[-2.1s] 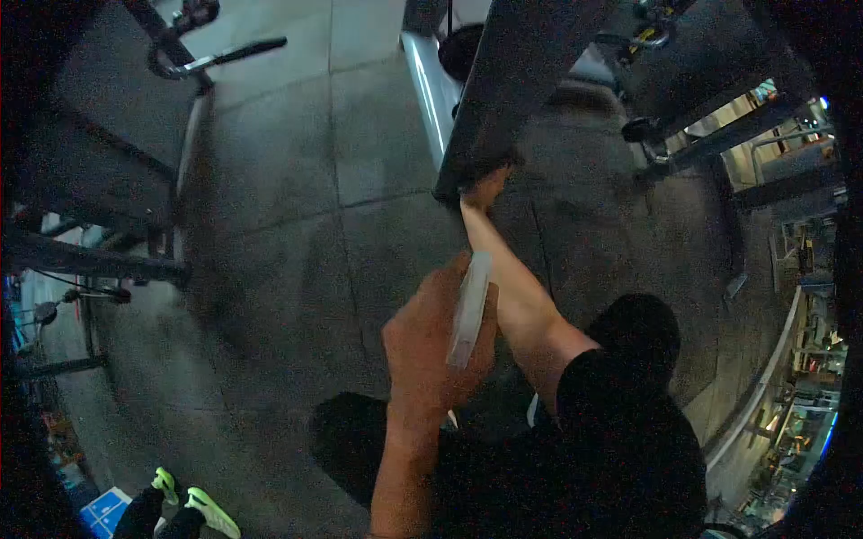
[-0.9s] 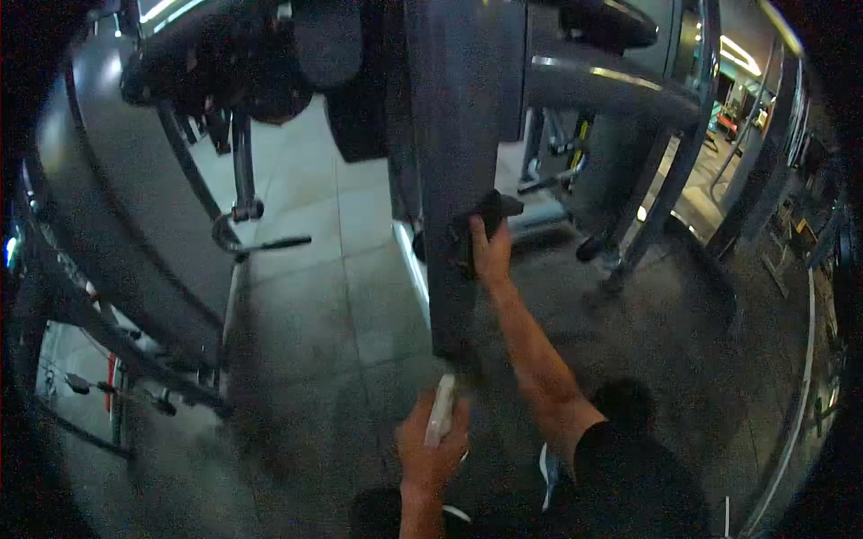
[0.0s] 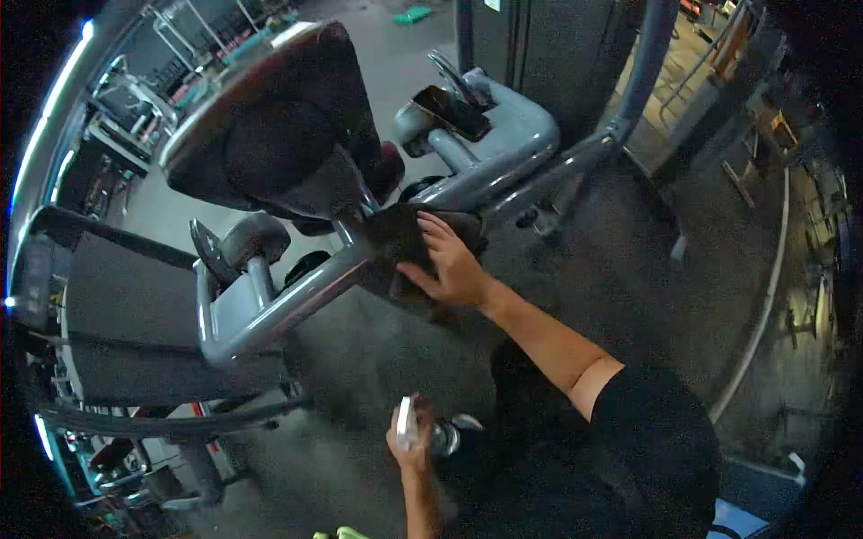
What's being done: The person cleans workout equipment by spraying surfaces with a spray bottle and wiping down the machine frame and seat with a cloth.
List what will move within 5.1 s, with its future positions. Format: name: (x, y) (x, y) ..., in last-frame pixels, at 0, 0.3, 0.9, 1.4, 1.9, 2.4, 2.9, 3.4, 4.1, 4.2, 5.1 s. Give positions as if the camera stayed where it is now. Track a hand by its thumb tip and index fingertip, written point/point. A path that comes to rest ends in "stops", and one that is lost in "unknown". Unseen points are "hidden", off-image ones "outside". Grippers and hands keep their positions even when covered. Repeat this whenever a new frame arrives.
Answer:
clear spray bottle with white trigger: (422, 431) (419, 428) (606, 170) (590, 135) (649, 4) (715, 12) (707, 46) (673, 64) (647, 76) (646, 82) (603, 143)
dark gray cleaning cloth: (415, 249) (568, 267) (650, 176) (683, 130) (702, 103) (712, 93) (700, 95) (674, 54) (671, 70) (668, 74) (587, 116)
left hand: (425, 413)/(416, 400) (434, 390)/(420, 367) (609, 133)/(592, 132) (599, 102)/(584, 111) outside outside (694, 29)/(685, 28) (659, 47)/(652, 47) (637, 61)/(629, 67) (636, 70)/(633, 75) (599, 133)/(595, 135)
right hand: (400, 277)/(401, 237) (620, 209)/(582, 208) unknown

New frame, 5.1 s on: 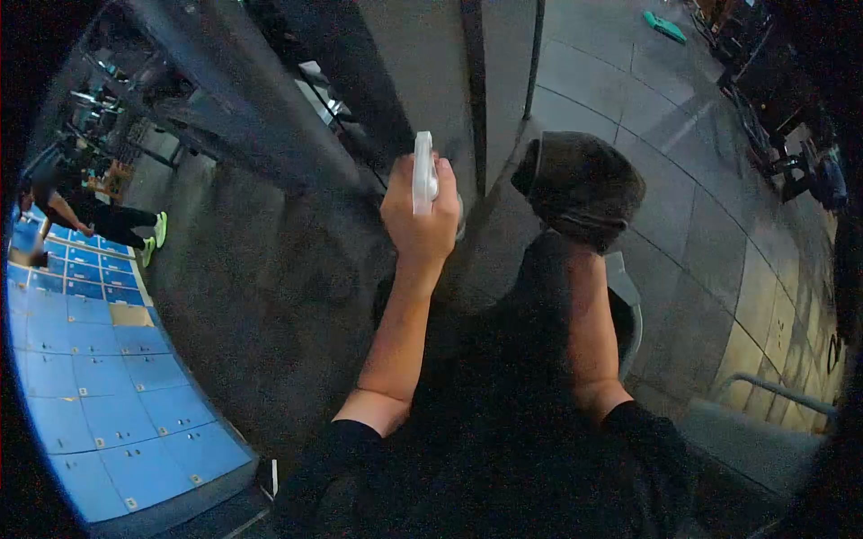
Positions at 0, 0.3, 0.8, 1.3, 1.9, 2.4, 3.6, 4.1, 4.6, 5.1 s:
clear spray bottle with white trigger: (430, 187) (422, 214) (390, 294) (396, 295) (384, 254) stops
dark gray cleaning cloth: (580, 186) (566, 195) outside outside hidden outside hidden (422, 77) (440, 103) hidden
left hand: (440, 164)/(434, 161) (435, 191)/(420, 177) (394, 267)/(387, 256) (399, 270)/(392, 261) (392, 229)/(364, 211) (393, 223)/(364, 213) (392, 228)/(361, 216) (396, 232)/(367, 217) (392, 225)/(363, 213) (386, 226)/(358, 218)
right hand: (616, 185)/(596, 163) (589, 201)/(572, 180) unknown

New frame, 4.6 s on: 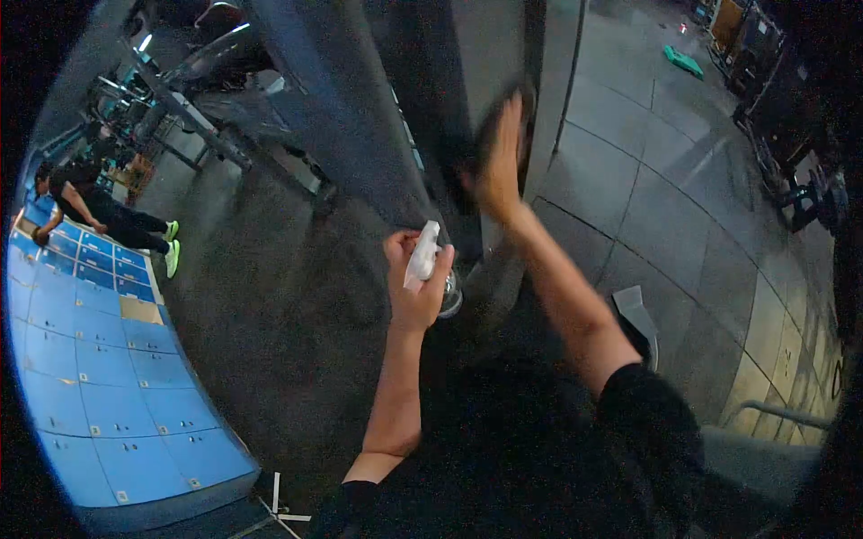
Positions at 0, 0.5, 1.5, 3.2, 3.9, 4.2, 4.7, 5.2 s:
clear spray bottle with white trigger: (434, 272) (430, 276) hidden (425, 272) (426, 272) (424, 272) (421, 271) (391, 345)
dark gray cleaning cloth: (496, 141) hidden hidden (464, 106) (481, 168) (481, 205) (481, 241) (382, 145)
right hand: (455, 158)/(506, 104) (388, 77)/(378, 18) unknown

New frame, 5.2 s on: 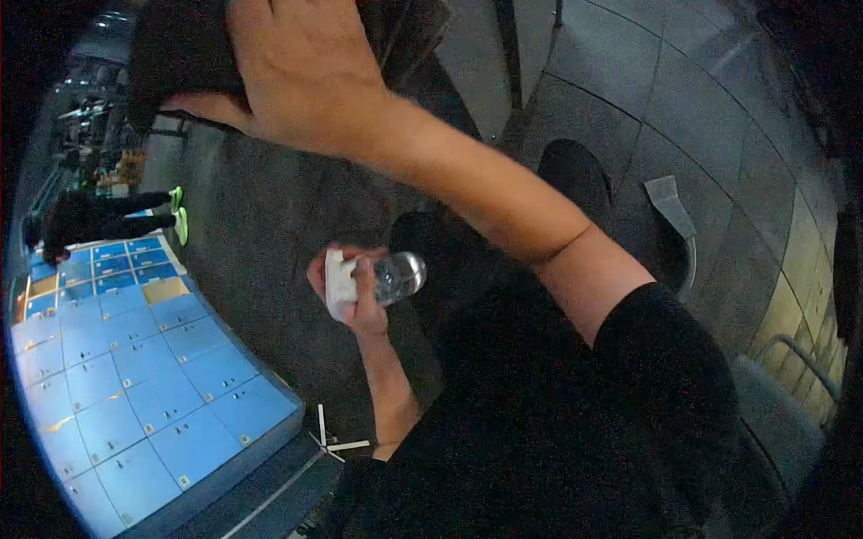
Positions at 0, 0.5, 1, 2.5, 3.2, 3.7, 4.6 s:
clear spray bottle with white trigger: (375, 280) (388, 305) (397, 293) (437, 251) (453, 250) (456, 245) (489, 165)
dark gray cleaning cloth: (256, 61) (448, 154) hidden (462, 163) (461, 157) (464, 158) (662, 170)
left hand: (363, 262)/(331, 250) (371, 288)/(344, 276) (386, 271)/(361, 261) (420, 231)/(413, 222) (444, 235)/(432, 221) (452, 233)/(438, 213) (503, 131)/(496, 126)
right hand: (183, 99)/outside (432, 191)/(447, 152) (347, 43)/outside (456, 149)/(463, 150) (445, 158)/(463, 163) (457, 151)/(460, 149) (721, 205)/(714, 171)

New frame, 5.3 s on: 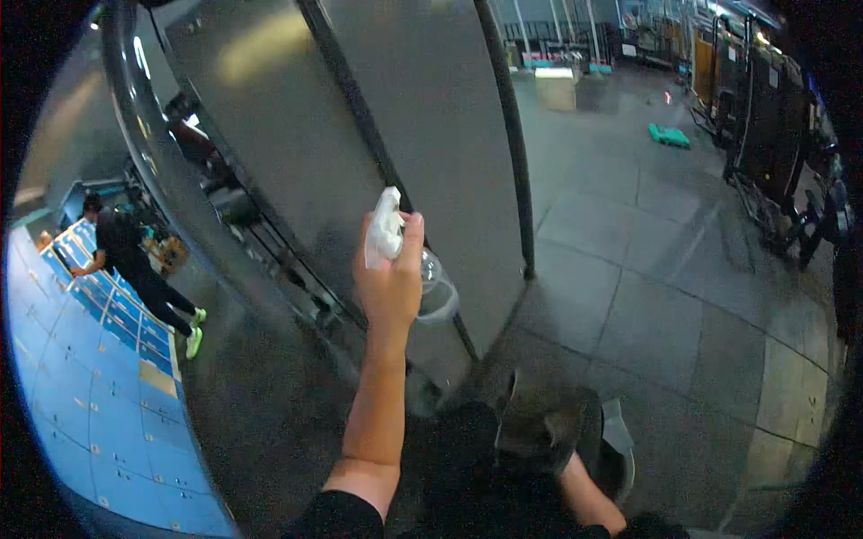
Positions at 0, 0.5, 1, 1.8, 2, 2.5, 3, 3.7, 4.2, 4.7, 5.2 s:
clear spray bottle with white trigger: (405, 249) (397, 166) (413, 119) (459, 285) (467, 311) (407, 404) (381, 402) (379, 402) (381, 407) (376, 407) (384, 419)
dark gray cleaning cloth: (546, 424) (566, 407) (582, 385) (602, 353) (591, 358) (478, 287) (348, 9) (432, 208) (410, 19) (477, 174) (441, 25)
left hand: (414, 224)/(394, 202) (398, 100)/(369, 89) (414, 61)/(385, 54) (462, 249)/(447, 237) (471, 281)/(460, 287) (409, 386)/(406, 379) (384, 386)/(378, 377) (379, 387)/(375, 374) (379, 395)/(377, 383) (376, 391)/(373, 378) (376, 404)/(366, 393)
right hand: (525, 421)/(506, 418) (577, 389)/(546, 383) unknown

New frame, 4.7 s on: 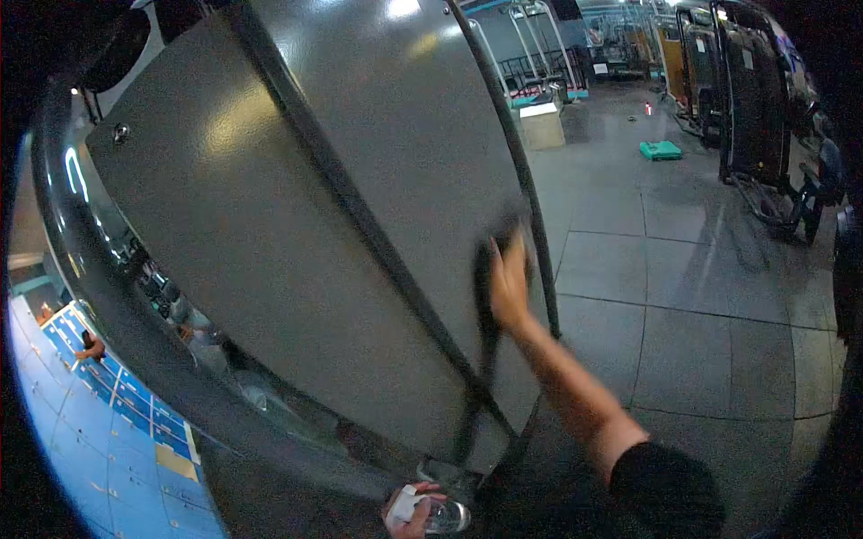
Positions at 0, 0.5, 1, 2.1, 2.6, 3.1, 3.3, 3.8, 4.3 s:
clear spray bottle with white trigger: (427, 513) (434, 517) (432, 515) (448, 507) (441, 514) (438, 515) (440, 514) (443, 516) (434, 523)
dark gray cleaning cloth: (504, 263) (451, 96) (517, 300) (537, 390) (519, 304) (528, 308) (532, 310) (546, 373) (421, 27)
right hand: (487, 249)/(514, 226) (427, 89)/(455, 49) (490, 302)/(525, 268) (517, 398)/(538, 386) (494, 309)/(530, 276) (436, 133)/(473, 79) (518, 314)/(541, 292) (546, 365)/(548, 366) (402, 9)/(429, 1)

